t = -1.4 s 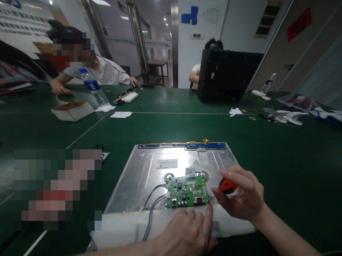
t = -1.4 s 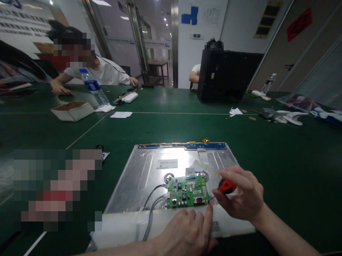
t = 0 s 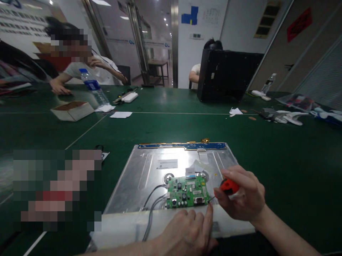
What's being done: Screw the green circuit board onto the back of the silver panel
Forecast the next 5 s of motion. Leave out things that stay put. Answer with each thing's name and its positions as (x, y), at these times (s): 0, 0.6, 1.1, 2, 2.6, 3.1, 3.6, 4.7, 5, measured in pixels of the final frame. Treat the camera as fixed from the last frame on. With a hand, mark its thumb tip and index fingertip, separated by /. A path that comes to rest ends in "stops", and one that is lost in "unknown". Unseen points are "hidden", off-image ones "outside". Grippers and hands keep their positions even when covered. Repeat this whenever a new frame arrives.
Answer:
orange and black screwdriver: (227, 187) (220, 186) (217, 189) (223, 189) (223, 189) (224, 189) (226, 185) (220, 190) (222, 187)
right hand: (220, 186)/(222, 173) (222, 189)/(214, 181) (204, 187)/(220, 189) (222, 193)/(217, 189) (213, 192)/(218, 192) (214, 196)/(222, 194) (217, 189)/(219, 186) (215, 184)/(219, 181) (224, 192)/(219, 188)

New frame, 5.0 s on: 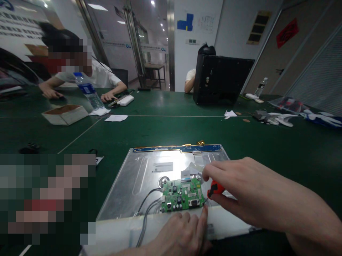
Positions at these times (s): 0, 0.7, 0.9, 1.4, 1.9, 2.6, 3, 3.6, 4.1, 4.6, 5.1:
right hand: (217, 193)/(212, 190) (215, 196)/(208, 189) (208, 191)/(209, 186) (211, 197)/(208, 192) (217, 196)/(211, 192) (210, 197)/(209, 188) (215, 192)/(212, 190) (216, 195)/(212, 192) (216, 191)/(210, 187) stops

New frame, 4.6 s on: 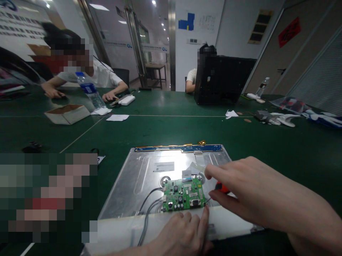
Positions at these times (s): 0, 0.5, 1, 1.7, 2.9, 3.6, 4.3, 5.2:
right hand: (216, 191)/(214, 189) (215, 191)/(213, 187) (216, 194)/(211, 187) (219, 198)/(211, 189) (214, 194)/(213, 187) (212, 192)/(214, 184) (214, 191)/(214, 192) (216, 195)/(212, 187)

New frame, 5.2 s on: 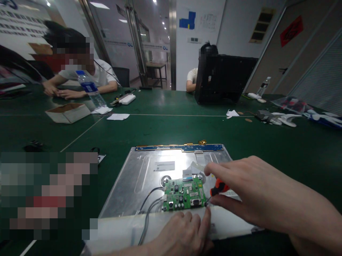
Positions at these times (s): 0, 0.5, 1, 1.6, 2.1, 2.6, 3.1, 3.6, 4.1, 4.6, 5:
orange and black screwdriver: (219, 188) (219, 189) (219, 190) (220, 187) (220, 191) (218, 189) (218, 194) (218, 195) (217, 193) (228, 188) (291, 165)
left hand: (210, 243)/(209, 210) (210, 243)/(209, 210) (209, 242)/(209, 210) (210, 242)/(210, 210) (212, 245)/(206, 219) (202, 208)/(202, 200) (203, 204)/(208, 199) (202, 202)/(207, 197) (203, 202)/(207, 198) (203, 209)/(207, 201) (161, 185)/(160, 168)
right hand: (217, 195)/(213, 187) (221, 195)/(215, 192) (224, 192)/(214, 193) (214, 196)/(213, 188) (223, 198)/(214, 195) (222, 192)/(215, 189) (226, 195)/(214, 198) (222, 196)/(214, 199) (223, 192)/(215, 191) (229, 191)/(222, 183) (268, 167)/(278, 168)

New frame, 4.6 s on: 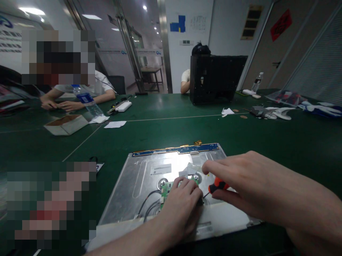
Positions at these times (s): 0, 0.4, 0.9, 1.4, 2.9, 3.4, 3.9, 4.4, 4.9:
orange and black screwdriver: (216, 186) (262, 160) (222, 190) (239, 182) (286, 178) (286, 170) (286, 163) (263, 157) (284, 168)
silver panel with green circuit board: (172, 191) (176, 190) (176, 193) (198, 189) (249, 170) (250, 172) (258, 166) (265, 164) (269, 162)
left hand: (199, 208)/(203, 200) (155, 189)/(155, 172) (116, 222)/(115, 196) (140, 227)/(143, 198) (222, 204)/(207, 175) (221, 202)/(207, 174) (234, 191)/(218, 167) (246, 187)/(227, 164) (252, 181)/(233, 161)
right hand: (217, 189)/(210, 182) (242, 164)/(252, 164) (222, 188)/(215, 180) (236, 182)/(233, 184) (275, 176)/(278, 179) unknown

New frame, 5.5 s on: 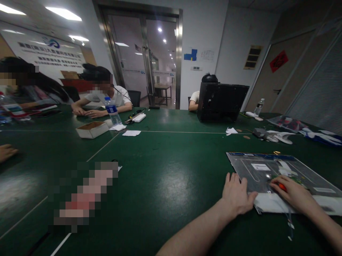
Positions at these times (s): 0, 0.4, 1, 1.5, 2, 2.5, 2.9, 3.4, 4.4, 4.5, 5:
orange and black screwdriver: (281, 186) (269, 192) (290, 187) (307, 183) (279, 198) (231, 235) (184, 255) outside (219, 200) stops
silver panel with green circuit board: (279, 181) (290, 183) (303, 175) (313, 170) (298, 182) (261, 195) (218, 207) (192, 209) (180, 209) stops
left hand: (259, 194)/(245, 181) (260, 199)/(253, 187) (253, 224)/(248, 211) outside/(234, 221) outside/(226, 229) (212, 218)/(207, 193) (193, 186)/(190, 174) (170, 189)/(170, 174) (145, 214)/(153, 198) (143, 217)/(153, 198) (152, 201)/(156, 207)
right hand: (271, 184)/(270, 185) (257, 187)/(259, 190) unknown

